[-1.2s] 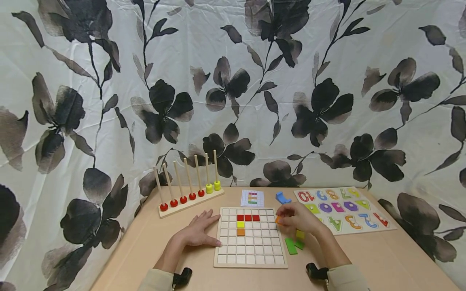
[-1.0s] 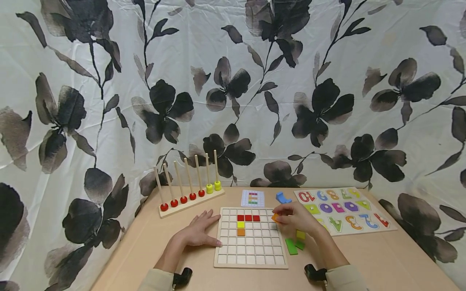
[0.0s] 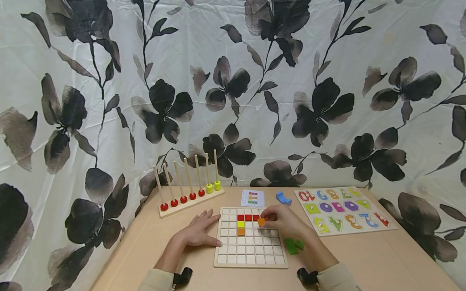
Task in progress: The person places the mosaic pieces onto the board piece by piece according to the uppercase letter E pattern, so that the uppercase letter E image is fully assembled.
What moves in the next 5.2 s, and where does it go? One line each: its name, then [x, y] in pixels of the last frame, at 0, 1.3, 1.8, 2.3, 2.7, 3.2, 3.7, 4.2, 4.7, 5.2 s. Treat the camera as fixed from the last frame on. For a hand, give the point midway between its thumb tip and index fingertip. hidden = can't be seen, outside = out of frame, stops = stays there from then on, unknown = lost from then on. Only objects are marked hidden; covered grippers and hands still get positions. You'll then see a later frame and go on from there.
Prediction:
orange square tile: [261, 221] [250, 231] stops
right hand: [260, 223] [248, 234] [247, 235] [248, 235] [248, 228] [261, 215] [272, 212] [286, 217] [294, 222] [295, 227]

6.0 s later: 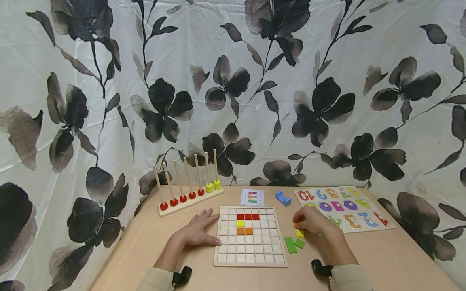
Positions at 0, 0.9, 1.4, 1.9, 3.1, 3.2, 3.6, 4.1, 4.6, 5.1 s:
orange square tile: [297, 226] [292, 221] [289, 217] [284, 214] [263, 222] [261, 224] [259, 228] stops
right hand: [294, 226] [290, 224] [287, 217] [282, 212] [261, 224] [260, 226] [256, 232] [255, 234] [255, 235] [258, 227]

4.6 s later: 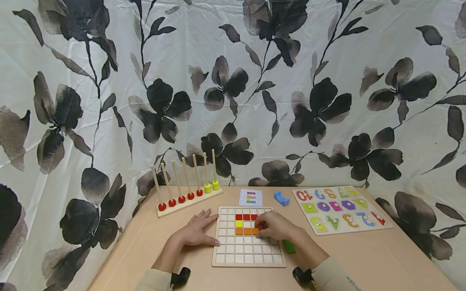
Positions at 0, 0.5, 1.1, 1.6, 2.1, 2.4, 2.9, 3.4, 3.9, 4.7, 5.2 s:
yellow square tile: [298, 233] [298, 233] [298, 233] [298, 233] [298, 233] [297, 233] [296, 233] [296, 231] [296, 231] [280, 217] [269, 216]
right hand: [254, 235] [257, 227] [270, 217] [283, 219] [292, 229] [295, 234] [296, 236] [295, 235] [294, 234] [279, 218] [268, 217]

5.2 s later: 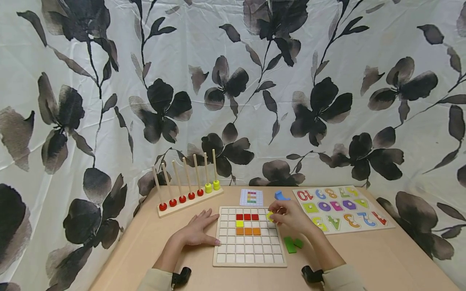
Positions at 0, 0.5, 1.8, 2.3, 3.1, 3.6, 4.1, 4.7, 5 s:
yellow square tile: [270, 216] [257, 221] [240, 237] stops
right hand: [268, 217] [256, 224] [239, 242] [239, 243] [248, 228] [266, 223] [277, 226] [284, 240] [284, 242]

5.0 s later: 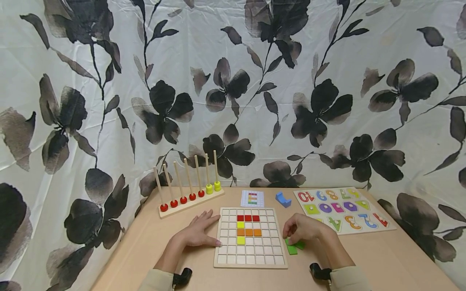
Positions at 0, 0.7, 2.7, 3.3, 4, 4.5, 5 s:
green square tile: [288, 242] [287, 242] [288, 238] [281, 230] [270, 220] [261, 223] [251, 233]
right hand: [285, 243] [285, 244] [285, 241] [280, 230] [270, 220] [261, 225] [251, 236]

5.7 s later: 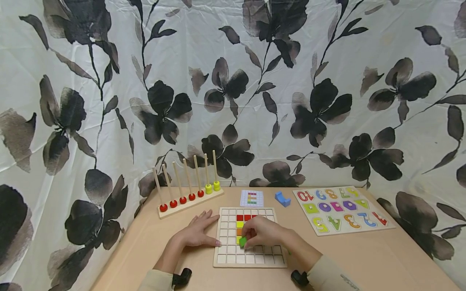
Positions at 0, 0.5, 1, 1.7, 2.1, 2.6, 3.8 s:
right hand: [242, 245] [241, 251] [240, 253] [241, 248] [254, 233] [268, 227] [288, 246]

